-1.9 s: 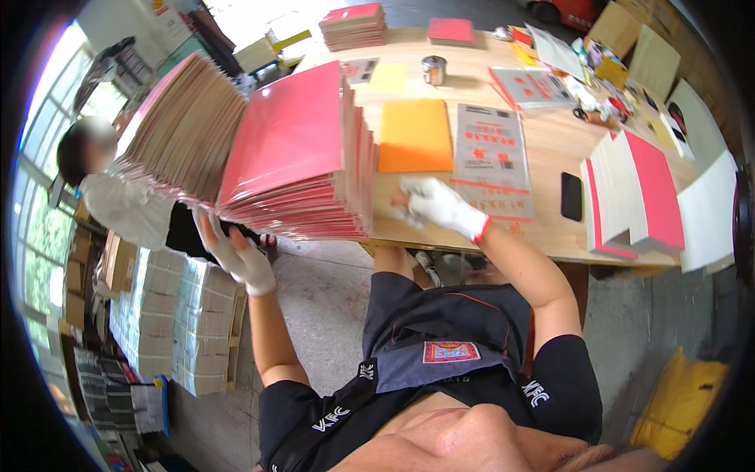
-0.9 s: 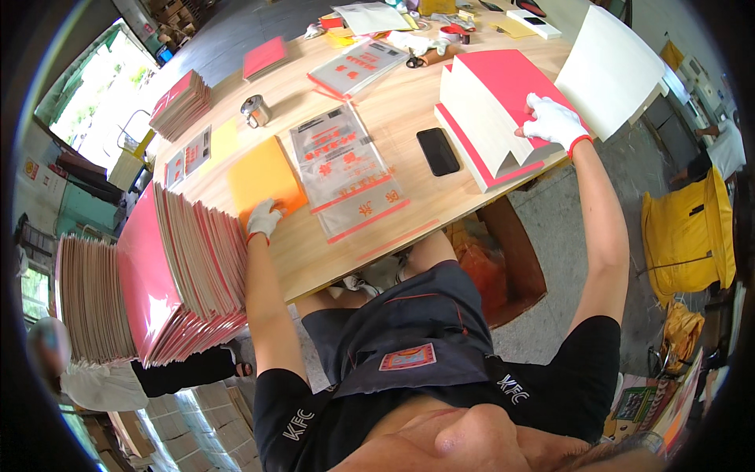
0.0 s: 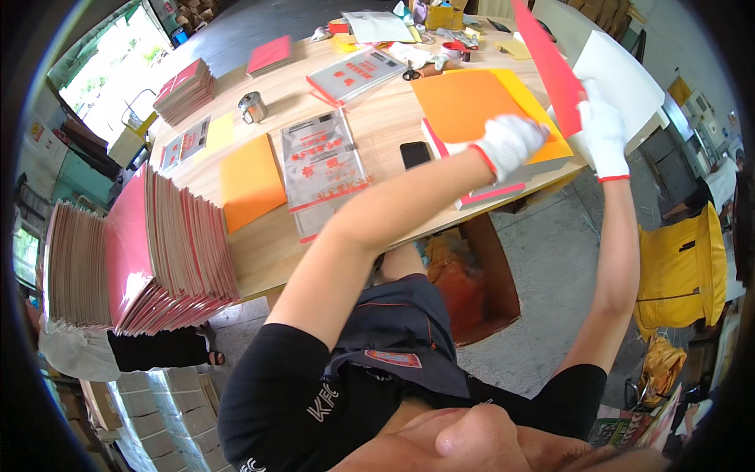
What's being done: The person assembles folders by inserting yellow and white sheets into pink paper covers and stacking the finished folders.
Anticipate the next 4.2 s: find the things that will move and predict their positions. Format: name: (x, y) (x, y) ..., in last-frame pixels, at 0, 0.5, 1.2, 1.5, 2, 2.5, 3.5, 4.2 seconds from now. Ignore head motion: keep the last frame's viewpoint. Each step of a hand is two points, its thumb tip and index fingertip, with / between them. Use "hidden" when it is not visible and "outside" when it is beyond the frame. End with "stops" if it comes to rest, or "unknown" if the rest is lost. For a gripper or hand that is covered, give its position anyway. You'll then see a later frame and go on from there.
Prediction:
pink paper sheet set: (550, 68) (497, 101) (496, 98) (494, 97) (491, 114) (492, 124) (356, 203) (407, 257)
orange paper sheet: (472, 109) (534, 151) (480, 110) (481, 110) (517, 92) (532, 111) hidden hidden
left hand: (529, 137)/(527, 132) (479, 268)/(494, 259) (378, 292)/(383, 282) (369, 291)/(374, 281) (346, 242)/(343, 220) (346, 220)/(342, 197) (314, 206)/(309, 197) (325, 233)/(328, 223)
right hand: (579, 100)/(579, 84) (463, 137)/(476, 132) (512, 147)/(511, 142) (513, 148)/(513, 145) (530, 168)/(522, 138) (556, 165)/(551, 160) (425, 216)/(425, 206) (471, 269)/(466, 253)

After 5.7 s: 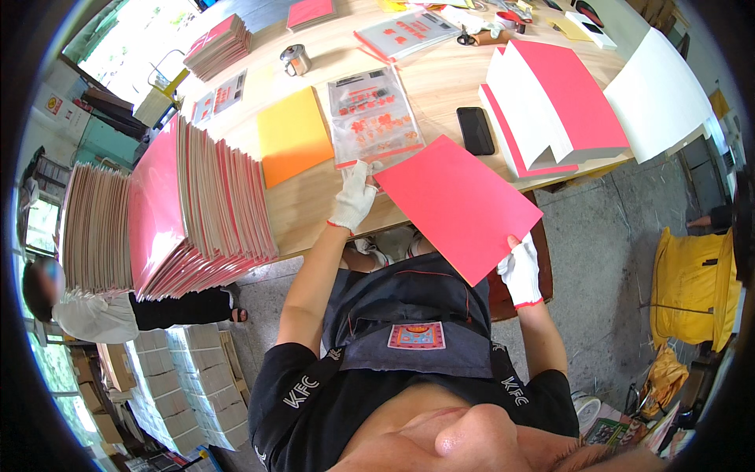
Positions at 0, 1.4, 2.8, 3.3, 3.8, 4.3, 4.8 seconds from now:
pink paper sheet set: (458, 206) (400, 165) (397, 172) (399, 172) (398, 186) (210, 160) (152, 202)
clear printed plastic bag: (374, 118) (394, 169) (395, 175) (399, 175) (396, 186) (204, 165) (152, 202)
left hand: (368, 179)/(373, 162) (387, 237)/(395, 234) (375, 243)/(379, 247) (380, 245)/(383, 237) (364, 244)/(366, 236) (186, 277)/(177, 257) (153, 300)/(140, 292)
right hand: (512, 236)/(513, 218) (410, 234)/(406, 226) (506, 207)/(505, 209) (463, 228)/(460, 214) (461, 211)/(454, 212) (311, 164)/(311, 170) (242, 210)/(247, 224)

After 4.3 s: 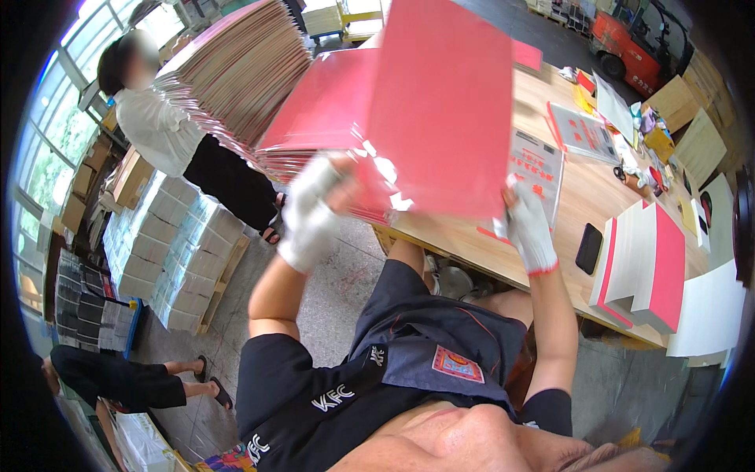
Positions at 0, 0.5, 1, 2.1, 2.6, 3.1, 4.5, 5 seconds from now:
pink paper sheet set: (439, 112) (351, 90) stops
pink paper sheet set: (668, 269) (668, 269) (668, 269) (671, 260) (712, 258) (675, 270) (675, 257) (669, 268)
orange paper sheet: (463, 144) (463, 144) (463, 144) (516, 119) (659, 252) (648, 257) (657, 258) (649, 308)
clear printed plastic bag: (439, 112) (351, 90) stops
left hand: (356, 180)/(356, 156) (252, 165)/(240, 148) (470, 208)/(474, 189) (521, 129)/(523, 127) (668, 305)/(662, 303) (568, 348)/(584, 347) (494, 313)/(499, 310) (513, 234)/(520, 215)
right hand: (506, 186)/(497, 189) (429, 171)/(421, 184) (521, 254)/(531, 243) (658, 289)/(664, 290) (701, 298)/(708, 286) (637, 287)/(655, 284) (656, 296)/(657, 295) (651, 323)/(663, 304)

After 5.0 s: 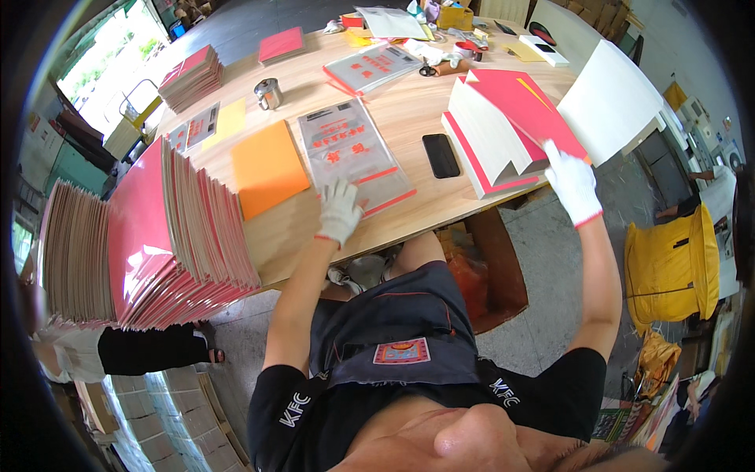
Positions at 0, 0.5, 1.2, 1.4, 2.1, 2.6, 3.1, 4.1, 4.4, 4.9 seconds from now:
pink paper sheet set: (525, 112) (525, 135) (381, 203) (380, 206) (422, 247) (420, 239) (417, 227) (409, 250) (395, 259) (372, 207)
orange paper sheet: (537, 156) (559, 195) hidden hidden hidden hidden hidden hidden hidden hidden
clear printed plastic bag: (349, 151) (355, 169) (352, 156) (352, 156) (352, 156) (351, 165) (350, 158) (353, 174) (342, 199) (372, 208)
left hand: (362, 204)/(356, 184) (360, 226)/(358, 205) (332, 211)/(327, 202) (336, 216)/(329, 209) (348, 217)/(345, 203) (335, 219)/(337, 209) (331, 202)/(342, 194) (388, 235)/(395, 230) (385, 247)/(391, 242) (394, 267)/(400, 265)
right hand: (549, 168)/(546, 145) (579, 170)/(570, 170) (442, 203)/(443, 189) (431, 200)/(438, 181) (480, 249)/(470, 240) (475, 255)/(468, 246) (471, 253)/(464, 242) (446, 289)/(443, 284) (438, 299)/(435, 293) (414, 253)/(403, 248)

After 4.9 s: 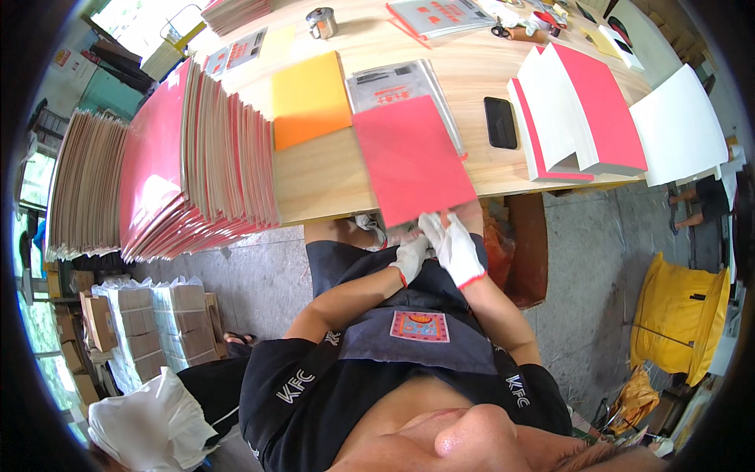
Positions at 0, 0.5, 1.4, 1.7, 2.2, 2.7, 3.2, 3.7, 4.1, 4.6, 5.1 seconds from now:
pink paper sheet set: (413, 159) (407, 154) (403, 158) (403, 167) (365, 141) (151, 163) (152, 156) stops
pink paper sheet set: hidden hidden hidden hidden hidden hidden hidden hidden (565, 86) (565, 86) (582, 96)
clear printed plastic bag: (413, 162) (405, 157) (403, 160) (403, 168) (362, 142) (149, 165) (152, 156) stops
left hand: (424, 227)/(430, 226) (375, 223)/(381, 223) (379, 233)/(379, 224) (364, 222)/(363, 221) (331, 227)/(324, 206) (120, 246)/(113, 231) (339, 160)/(334, 140) (325, 135)/(322, 118) (320, 132)/(319, 118) (314, 130)/(314, 121) (314, 125)/(311, 128)
right hand: (448, 219)/(438, 211) (400, 229)/(398, 221) (484, 229)/(486, 212) (458, 215)/(459, 213) (435, 197)/(430, 203) (187, 172)/(201, 179) (364, 225)/(364, 235) (424, 234)/(419, 244) (419, 244)/(413, 252) (478, 179)/(473, 185) (579, 132)/(588, 136)

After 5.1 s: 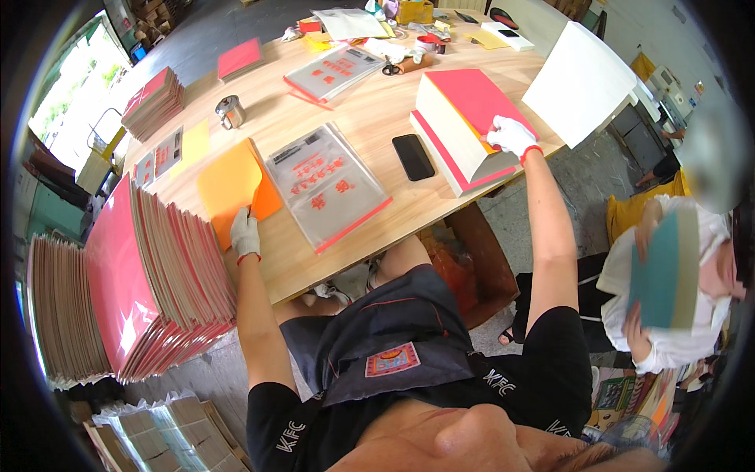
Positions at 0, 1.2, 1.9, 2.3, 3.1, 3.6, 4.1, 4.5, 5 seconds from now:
pink paper sheet set: (478, 104) (496, 104) (469, 96) (471, 98) (475, 105) (474, 128) (359, 212) (366, 206) (410, 257)
orange paper sheet: (232, 186) (461, 120) (468, 123) (468, 122) (488, 90) (529, 154) hidden hidden hidden
left hand: (249, 213)/(247, 217) (528, 190)/(536, 172) (417, 284)/(423, 271) (393, 299)/(398, 285) (385, 298)/(390, 285) (377, 238)/(377, 215) (304, 223)/(301, 212) (315, 217)/(307, 209) (322, 236)/(319, 222)
right hand: (485, 137)/(495, 137) (485, 133)/(489, 127) (484, 140)/(483, 131) (487, 137)/(490, 137) (507, 152)/(496, 127) (524, 162)/(521, 152) (419, 206)/(420, 187) (425, 215)/(426, 212) (475, 246)/(462, 237)

